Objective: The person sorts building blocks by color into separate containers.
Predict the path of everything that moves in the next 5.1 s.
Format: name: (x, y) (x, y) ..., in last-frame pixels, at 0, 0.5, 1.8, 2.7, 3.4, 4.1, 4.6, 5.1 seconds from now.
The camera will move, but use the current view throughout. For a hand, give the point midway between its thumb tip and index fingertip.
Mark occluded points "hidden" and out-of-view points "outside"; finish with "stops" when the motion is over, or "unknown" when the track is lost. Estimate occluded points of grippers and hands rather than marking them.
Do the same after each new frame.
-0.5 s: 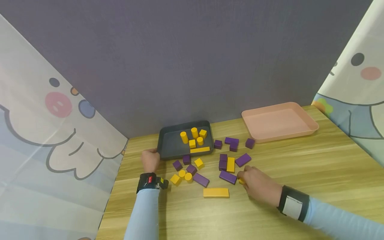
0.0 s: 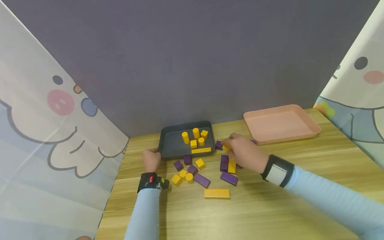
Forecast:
short yellow rectangular block: (226, 146) (185, 145) (177, 151) (180, 154) stops
short yellow rectangular block: (232, 166) (232, 166) (232, 166) (232, 166) (233, 169) (233, 170) (232, 165) (210, 146)
right hand: (225, 151) (183, 148) (176, 152) (218, 144) (233, 172) (229, 172) (232, 171) (210, 148)

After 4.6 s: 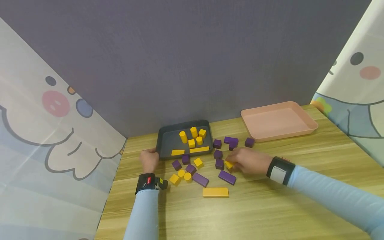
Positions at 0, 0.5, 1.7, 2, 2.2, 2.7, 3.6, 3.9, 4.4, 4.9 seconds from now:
short yellow rectangular block: (229, 164) (207, 145) (166, 148) (168, 145) (169, 146) (169, 146) (174, 146) stops
left hand: (153, 154) (153, 154) (153, 155) (154, 155) (153, 155) (154, 155) (150, 153) (156, 145) (216, 175) (228, 197)
right hand: (230, 170) (207, 147) (168, 154) (170, 151) (171, 150) (171, 150) (206, 135) (215, 137) (211, 136) (212, 136)

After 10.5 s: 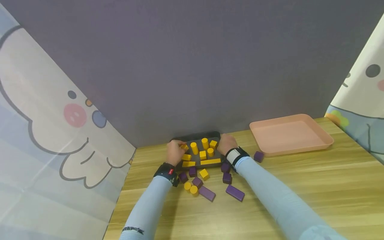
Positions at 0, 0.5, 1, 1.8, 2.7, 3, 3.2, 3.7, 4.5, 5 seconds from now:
yellow cube: (204, 174) (204, 174) (204, 174) (204, 174) (204, 174) (205, 171) (204, 171) (206, 173) (175, 159) (175, 162)
left hand: (185, 147) (188, 149) (188, 149) (195, 158) (209, 179) (207, 181) (206, 181) (204, 175) (174, 160) (175, 163)

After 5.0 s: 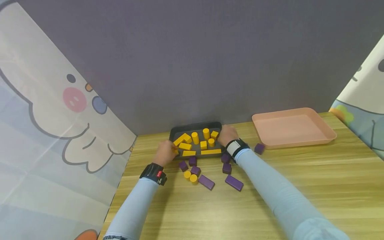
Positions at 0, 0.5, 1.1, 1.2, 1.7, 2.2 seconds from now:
left hand: (175, 153) (174, 150) (196, 178) (198, 182) (199, 188) (194, 194)

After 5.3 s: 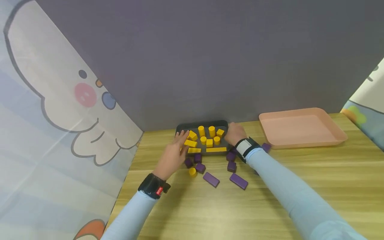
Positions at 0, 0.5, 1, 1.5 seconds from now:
short yellow cylinder: (193, 172) (194, 174) (195, 177) (196, 179)
left hand: (188, 141) (197, 174) (198, 182) (194, 185)

